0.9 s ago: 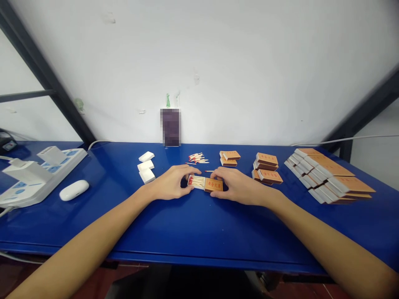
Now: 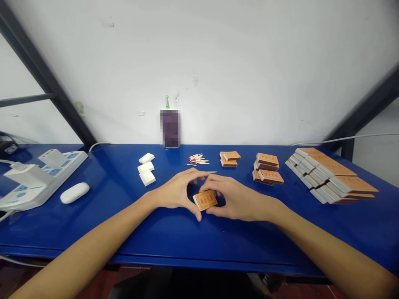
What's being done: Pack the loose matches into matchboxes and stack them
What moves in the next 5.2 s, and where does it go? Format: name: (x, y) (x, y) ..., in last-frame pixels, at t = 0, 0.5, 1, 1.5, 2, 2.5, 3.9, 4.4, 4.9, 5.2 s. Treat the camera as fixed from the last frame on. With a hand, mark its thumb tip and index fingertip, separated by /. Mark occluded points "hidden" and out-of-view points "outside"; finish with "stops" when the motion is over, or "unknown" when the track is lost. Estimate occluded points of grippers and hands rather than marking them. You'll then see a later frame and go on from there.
orange matchbox sleeve: (206, 199) (274, 174) stops
white matchbox tray: (148, 178) (160, 181) (172, 184) (208, 193) stops
left hand: (203, 222)/(212, 177) (172, 175)/(168, 167) (175, 197)/(177, 189) (201, 172)/(200, 175) (187, 166)/(189, 166) (201, 182)/(199, 185) (188, 178)/(186, 181) (187, 175)/(185, 180) (208, 186)/(208, 190) (194, 173)/(194, 177)
right hand: (207, 210)/(200, 198) (273, 183)/(268, 173) (244, 184)/(235, 178) (205, 165)/(200, 165) (212, 176)/(210, 178) (218, 181)/(222, 181) (218, 181)/(219, 181) (221, 181)/(221, 182) (224, 177)/(218, 179) (216, 180)/(210, 183)

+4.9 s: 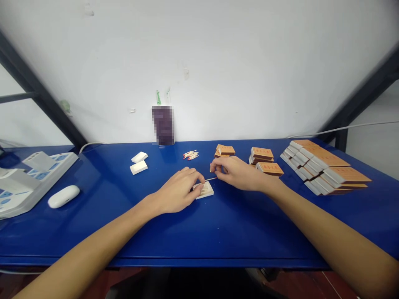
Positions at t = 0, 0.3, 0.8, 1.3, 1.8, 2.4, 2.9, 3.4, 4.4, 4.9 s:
orange matchbox sleeve: (226, 149) (226, 149) (226, 149) (226, 149) (226, 149) (226, 149) (226, 149) (226, 149) (220, 153) (225, 168)
left hand: (203, 184)/(202, 188) (187, 171)/(188, 175) (195, 197)/(186, 192) (201, 189)/(195, 192) (186, 173)/(186, 175) (205, 187)/(206, 182) (202, 197)/(198, 184) (190, 172)/(192, 160) (180, 167)/(181, 167) (199, 192)/(198, 179)
right hand: (219, 173)/(213, 175) (210, 177)/(204, 180) (214, 173)/(208, 170) (215, 173)/(214, 175) (215, 189)/(209, 188) (213, 173)/(208, 177) (210, 173)/(204, 171) (210, 173)/(207, 176) (219, 160)/(211, 149) (228, 174)/(219, 165)

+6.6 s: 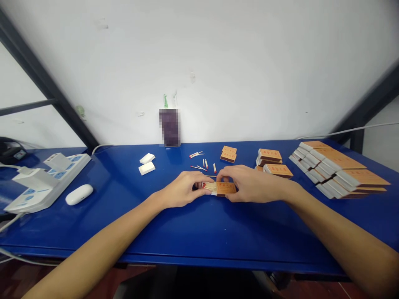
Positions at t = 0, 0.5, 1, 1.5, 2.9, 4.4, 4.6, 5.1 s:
orange matchbox sleeve: (226, 189) (214, 187) (217, 187) (214, 190) (279, 168) (273, 166) stops
white matchbox tray: (147, 168) (147, 168) (147, 168) (147, 168) (146, 167) (200, 195) stops
left hand: (212, 193)/(215, 184) (209, 196)/(220, 177) (208, 197)/(207, 183) (206, 201)/(205, 191) (156, 175)/(148, 169) (197, 173)/(195, 166) (196, 173)/(193, 172) (204, 191)/(202, 193)
right hand: (227, 196)/(220, 187) (212, 192)/(213, 184) (219, 195)/(212, 186) (217, 197)/(211, 188) (274, 175)/(273, 167) (210, 173)/(212, 177) (211, 177)/(212, 177) (218, 178)/(218, 181)

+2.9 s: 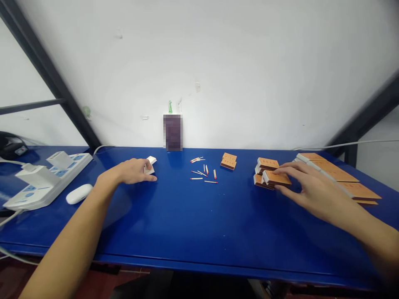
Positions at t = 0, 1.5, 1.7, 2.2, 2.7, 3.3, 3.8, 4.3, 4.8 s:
white matchbox tray: (148, 169) (201, 199) stops
few red-tipped matches: (211, 182) (209, 182) (209, 181) (211, 184) (211, 181) (210, 181) (210, 182) (221, 193) (225, 196)
left hand: (157, 178)/(149, 171) (197, 178)/(196, 171) (196, 178)/(193, 176) (204, 196)/(202, 198) (201, 196)/(200, 199) (197, 175)/(201, 173) (199, 182)/(197, 186) (202, 199)/(205, 197) (205, 193)/(206, 196)
right hand: (273, 184)/(271, 176) (210, 179)/(212, 183) (211, 182)/(212, 183) (218, 184)/(218, 186) (215, 185)/(223, 194) (218, 189)/(219, 192) (213, 181)/(215, 184) (228, 198)/(229, 198) (232, 201)/(233, 200)

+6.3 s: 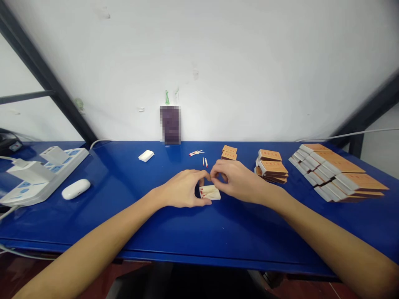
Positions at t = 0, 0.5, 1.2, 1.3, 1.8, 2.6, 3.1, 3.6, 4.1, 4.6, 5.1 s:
white matchbox tray: (210, 193) (206, 191) (206, 191) (206, 191) (206, 191) (206, 192) (209, 194) (212, 175) (212, 175) (219, 184) (217, 170)
white matchbox tray: (147, 155) (147, 155) (147, 155) (147, 155) (147, 155) (147, 155) (149, 155) (197, 181) (194, 175) stops
orange matchbox sleeve: (229, 155) (229, 155) (229, 155) (229, 155) (229, 155) (229, 155) (229, 155) (229, 155) (229, 155) (226, 156) (209, 156)
small bunch of red-tipped matches: (196, 153) (196, 153) (195, 160) (193, 161) (212, 187) (206, 190) hidden hidden hidden hidden hidden
pair of red-tipped matches: (205, 162) (207, 171) (210, 181) (207, 188) hidden hidden hidden hidden hidden hidden hidden
left hand: (213, 205)/(210, 187) (192, 156)/(192, 153) (193, 163)/(190, 165) (191, 165)/(187, 167) (210, 188)/(205, 190) (202, 191)/(191, 198) (156, 155)/(150, 146) (199, 190)/(202, 179) (196, 181)/(198, 167) (218, 159)/(223, 155) (204, 159)/(200, 151)
right hand: (216, 179)/(213, 181) (208, 170)/(212, 174) (216, 185)/(219, 188) (213, 190)/(215, 193) (224, 166)/(225, 172) (214, 190)/(225, 195) (206, 203)/(196, 189) (209, 180)/(203, 176) (209, 180)/(205, 174) (218, 189)/(212, 181) (216, 175)/(211, 163)

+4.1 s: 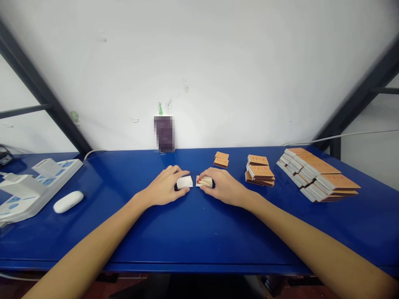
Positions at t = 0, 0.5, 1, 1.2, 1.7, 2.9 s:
white matchbox tray: (204, 181) (211, 190) (209, 176) (211, 177) (206, 175) hidden
orange matchbox sleeve: (221, 162) (218, 162) (202, 163) (203, 163) (188, 175) (199, 180)
left hand: (189, 188)/(191, 174) (210, 166)/(215, 161) (196, 166)/(193, 158) (202, 168)/(200, 162) (187, 183)/(190, 172) (190, 187)/(187, 167)
right hand: (202, 186)/(198, 181) (210, 195)/(205, 187) (208, 181)/(204, 170) (211, 181)/(208, 172) (205, 181)/(200, 172) (203, 170)/(202, 158)

